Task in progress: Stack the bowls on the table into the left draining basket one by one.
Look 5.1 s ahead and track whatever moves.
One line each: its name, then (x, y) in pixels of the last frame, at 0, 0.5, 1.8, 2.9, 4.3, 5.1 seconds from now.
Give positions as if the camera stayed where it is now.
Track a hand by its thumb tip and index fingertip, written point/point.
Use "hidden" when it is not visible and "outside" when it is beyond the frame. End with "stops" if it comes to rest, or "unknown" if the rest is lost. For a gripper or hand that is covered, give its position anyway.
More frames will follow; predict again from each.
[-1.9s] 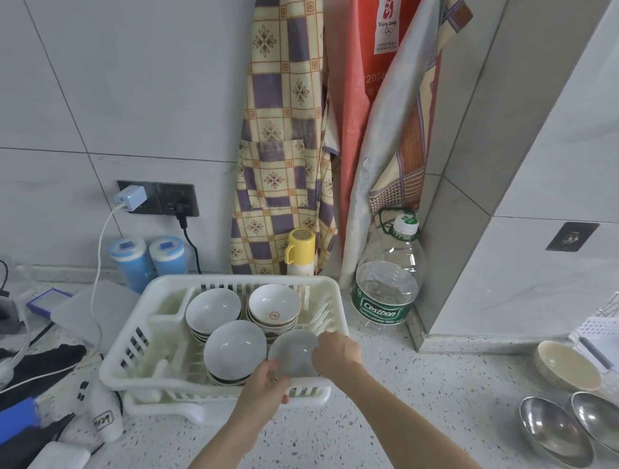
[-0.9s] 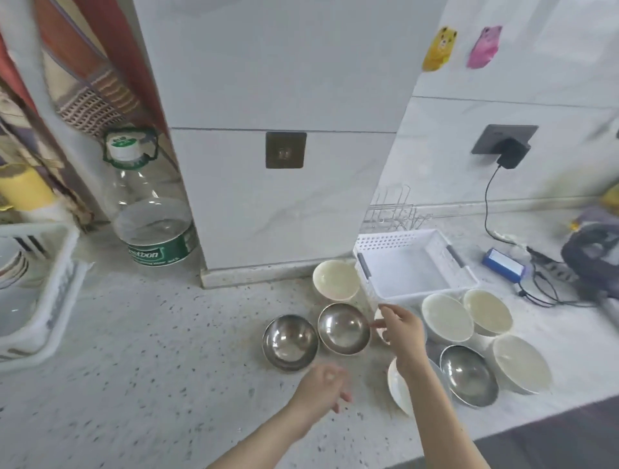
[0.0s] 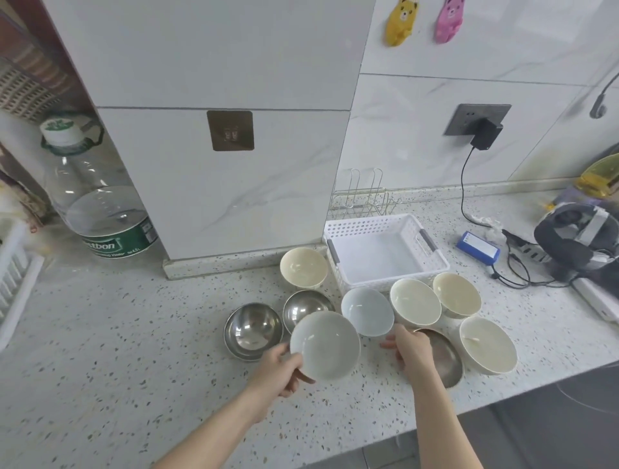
white ceramic bowl: (325, 345) (280, 328) outside outside outside outside
bluish-white ceramic bowl: (368, 311) (367, 312) outside outside hidden hidden
left hand: (299, 366)/(306, 350) (259, 355)/(268, 344) outside outside outside outside
right hand: (394, 328)/(386, 339) (377, 338)/(375, 335) outside outside outside outside

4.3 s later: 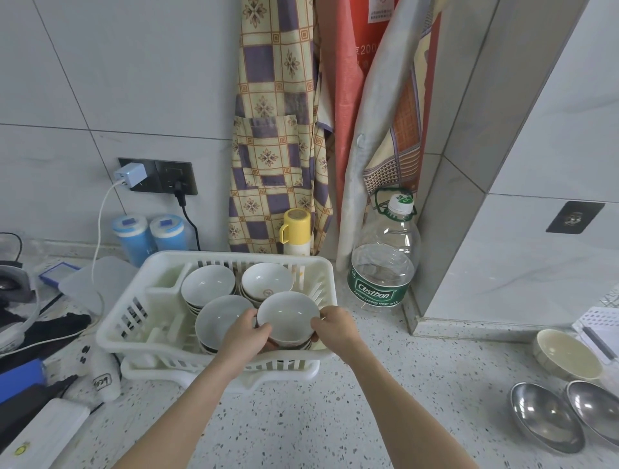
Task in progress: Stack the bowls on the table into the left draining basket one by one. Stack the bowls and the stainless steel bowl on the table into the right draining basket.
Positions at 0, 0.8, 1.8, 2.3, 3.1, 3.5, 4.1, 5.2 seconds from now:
white ceramic bowl: (288, 317) (288, 320) (407, 331) hidden hidden hidden hidden hidden
left hand: (266, 323)/(268, 316) (267, 334)/(260, 314) (603, 412)/(612, 418) outside outside outside outside (618, 349)/(616, 352)
right hand: (318, 325)/(317, 331) (306, 319)/(313, 307) outside outside outside outside outside outside

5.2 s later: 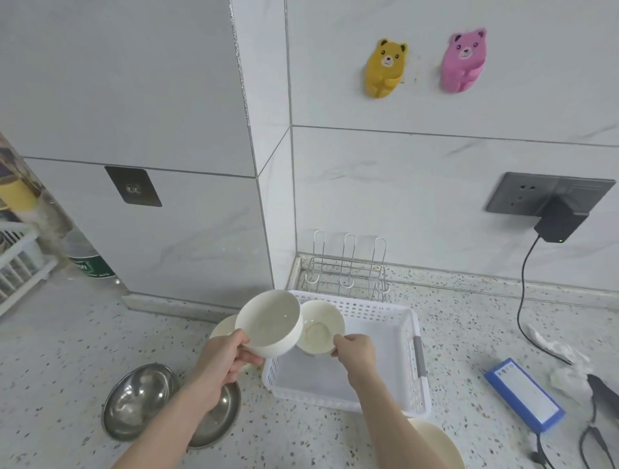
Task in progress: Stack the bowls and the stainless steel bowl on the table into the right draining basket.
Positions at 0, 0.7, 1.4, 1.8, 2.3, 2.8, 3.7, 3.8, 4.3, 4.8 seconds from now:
deep ivory bowl: (269, 323) (311, 315) (315, 316) (311, 319) stops
ivory bowl with printed picture: (319, 327) (311, 348) stops
cream striped bowl: (225, 330) (225, 330) (225, 330) (225, 330) (240, 340) (241, 340) (274, 364) (281, 369) (297, 374) (306, 347)
cream striped bowl: (438, 446) (438, 446) (438, 446) (438, 446) (438, 446) (438, 446) (422, 454) (422, 457) outside (429, 384)
left hand: (245, 340)/(254, 344) (285, 322)/(290, 335) (262, 321)/(267, 323) (223, 316)/(229, 318) (215, 338)/(207, 332) (210, 345)/(211, 347) (240, 375)/(250, 379) (247, 377)/(256, 384) (264, 383)/(272, 391) (274, 360)/(280, 364)
right hand: (338, 345)/(337, 354) (350, 306)/(338, 315) (337, 324)/(339, 318) (330, 328)/(337, 323) (334, 334)/(347, 329) (363, 362)/(362, 350) outside outside outside (453, 421)/(440, 427)

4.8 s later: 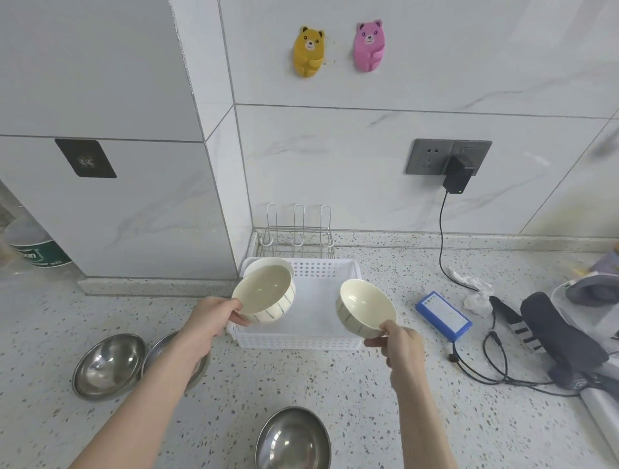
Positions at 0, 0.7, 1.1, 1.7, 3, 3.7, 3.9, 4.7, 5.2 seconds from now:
cream striped bowl: (264, 293) (281, 267) (296, 267) (328, 268) (325, 278) stops
cream striped bowl: (366, 308) (325, 287) (332, 286) (325, 302) stops
stainless steel bowl: (108, 366) (108, 366) (108, 366) (108, 366) (108, 366) (108, 366) (108, 366) (118, 346) (188, 298)
stainless steel bowl: (170, 359) (170, 359) (170, 359) (170, 359) (170, 359) (170, 359) (170, 359) (175, 351) (281, 311)
left hand: (236, 307)/(242, 310) (256, 285)/(264, 289) (273, 280)/(278, 286) (307, 272)/(312, 282) (310, 287)/(308, 297) (179, 329)/(187, 330) (104, 356)/(108, 359) (93, 370)/(88, 353) (170, 312)/(154, 284)
right hand: (384, 329)/(374, 335) (335, 307)/(330, 304) (344, 292)/(338, 303) (346, 281)/(342, 283) (347, 285)/(342, 302) (285, 321)/(280, 313) (228, 357)/(236, 345) (192, 365)/(209, 337) (302, 320)/(315, 299)

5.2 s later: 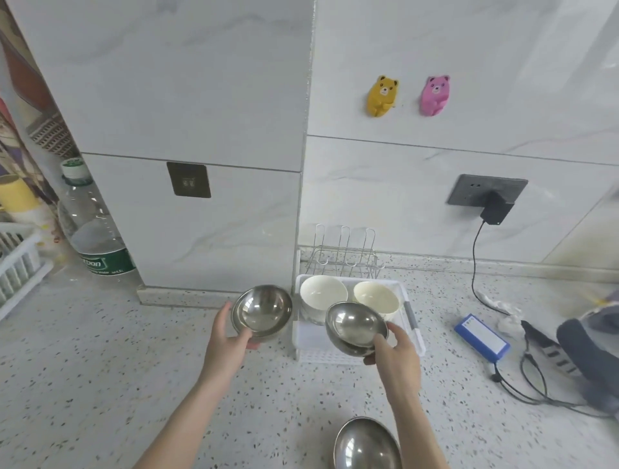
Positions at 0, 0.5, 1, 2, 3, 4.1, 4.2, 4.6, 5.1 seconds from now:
stainless steel bowl: (262, 312) (318, 312) (333, 336) (335, 336) (329, 337) stops
stainless steel bowl: (356, 328) (384, 331) (382, 334) (376, 337) stops
stainless steel bowl: (367, 447) (367, 447) (367, 447) (367, 447) (369, 457) (328, 308) (327, 306) (330, 308) (330, 317)
left hand: (249, 325)/(232, 298) (302, 319)/(294, 297) (312, 327)/(313, 327) (320, 321)/(312, 330) (338, 454)/(345, 454) (308, 279)/(312, 295) (307, 277)/(310, 293) (322, 289)/(316, 302) (320, 315)/(315, 318)
right hand: (378, 337)/(384, 318) (415, 322)/(410, 330) (403, 325)/(401, 330) (402, 328)/(402, 336) (402, 404)/(393, 406) (346, 290)/(347, 312) (344, 288)/(348, 313) (342, 291)/(348, 314) (339, 304)/(347, 315)

